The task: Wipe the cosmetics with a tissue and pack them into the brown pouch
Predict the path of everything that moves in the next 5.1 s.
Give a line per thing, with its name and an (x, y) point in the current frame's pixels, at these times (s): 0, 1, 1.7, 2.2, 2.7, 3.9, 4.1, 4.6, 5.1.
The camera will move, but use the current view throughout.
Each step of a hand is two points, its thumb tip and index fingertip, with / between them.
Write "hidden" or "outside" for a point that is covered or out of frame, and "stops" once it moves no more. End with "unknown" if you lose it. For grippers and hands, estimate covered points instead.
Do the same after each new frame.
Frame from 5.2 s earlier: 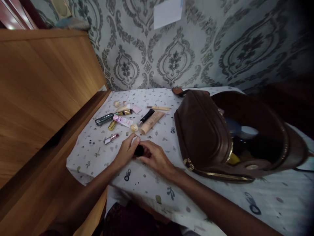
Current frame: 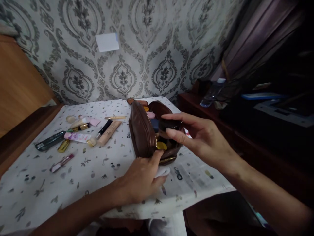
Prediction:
white tissue: (162, 172) (158, 176) (155, 171) (156, 171) (111, 159) hidden hidden (101, 146) (106, 150)
left hand: (164, 174)/(164, 151) (154, 177)/(164, 155) (150, 166)/(161, 153) (150, 167)/(166, 151) (111, 160)/(117, 150) (78, 117)/(76, 115) (76, 114)/(74, 113) (107, 145)/(108, 141) (112, 149)/(113, 151)
right hand: (165, 129)/(159, 117) (161, 145)/(162, 140) (173, 144)/(168, 144) (170, 141)/(169, 145) (161, 136)/(154, 138) (106, 159)/(102, 162) (106, 159)/(101, 162) (107, 155)/(105, 139) (110, 158)/(105, 145)

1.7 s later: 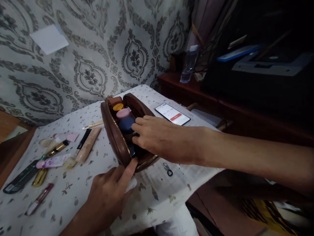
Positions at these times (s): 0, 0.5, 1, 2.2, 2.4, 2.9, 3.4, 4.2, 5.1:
white tissue: (131, 184) (131, 186) (87, 182) hidden hidden (69, 171) (81, 171) (74, 171) (68, 178)
small round cream-yellow jar: (45, 143) (45, 143) (45, 143) hidden hidden hidden hidden (107, 154) (110, 155)
left hand: (126, 179)/(136, 159) (127, 180)/(138, 156) (87, 182)/(92, 168) (52, 139)/(49, 137) (46, 137)/(44, 136) (72, 170)/(80, 160) (86, 169)/(92, 168) (77, 160)/(84, 163) (67, 172)/(77, 175)
right hand: (146, 144)/(142, 146) (143, 142)/(143, 146) (113, 150)/(109, 153) (84, 181)/(81, 186) (84, 181)/(80, 186) (83, 177)/(76, 160) (90, 177)/(79, 166) (70, 190)/(79, 170) (66, 193)/(77, 177)

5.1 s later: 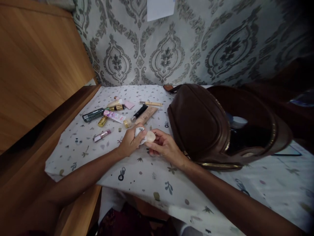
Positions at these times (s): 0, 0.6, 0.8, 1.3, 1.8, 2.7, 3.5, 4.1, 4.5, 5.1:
white tissue: (140, 134) (141, 132) (142, 133) (144, 137) (142, 137) (142, 136) (141, 134) (138, 128) (141, 131) (145, 133)
left hand: (146, 129)/(144, 136) (147, 127)/(148, 129) (148, 137)/(148, 126) (154, 141)/(154, 123) (153, 137)/(150, 134) (153, 138)/(155, 132) (151, 132)/(145, 137) (147, 124)/(143, 133) (142, 122)/(150, 130) (149, 131)/(151, 133)
right hand: (144, 144)/(146, 138) (148, 139)/(143, 131) (150, 137)/(153, 132) (156, 131)/(153, 129) (154, 132)/(149, 134) (153, 133)/(155, 134) (144, 148)/(147, 131) (148, 139)/(147, 130) (150, 134)/(148, 134) (148, 137)/(149, 138)

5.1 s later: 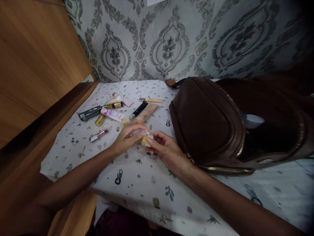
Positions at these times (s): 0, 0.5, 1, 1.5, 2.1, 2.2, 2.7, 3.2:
white tissue: (142, 133) (144, 131) (146, 135) (137, 130) (138, 128) (139, 129) (142, 134) (147, 138)
small round cream-yellow jar: (146, 141) (151, 132) (151, 132) (148, 136) (147, 135) (149, 135) (153, 136) (152, 136)
left hand: (147, 131)/(150, 133) (148, 139)/(154, 135) (150, 142)/(155, 141) (143, 129)/(147, 126) (143, 129)/(145, 124) (143, 130)/(146, 125) (144, 135)/(151, 131) (147, 140)/(155, 136)
right hand: (146, 138)/(148, 139) (152, 133)/(153, 133) (153, 130)/(149, 133) (151, 134)/(145, 131) (150, 135)/(147, 130) (151, 134)/(150, 130) (146, 142)/(151, 132) (145, 143)/(151, 134)

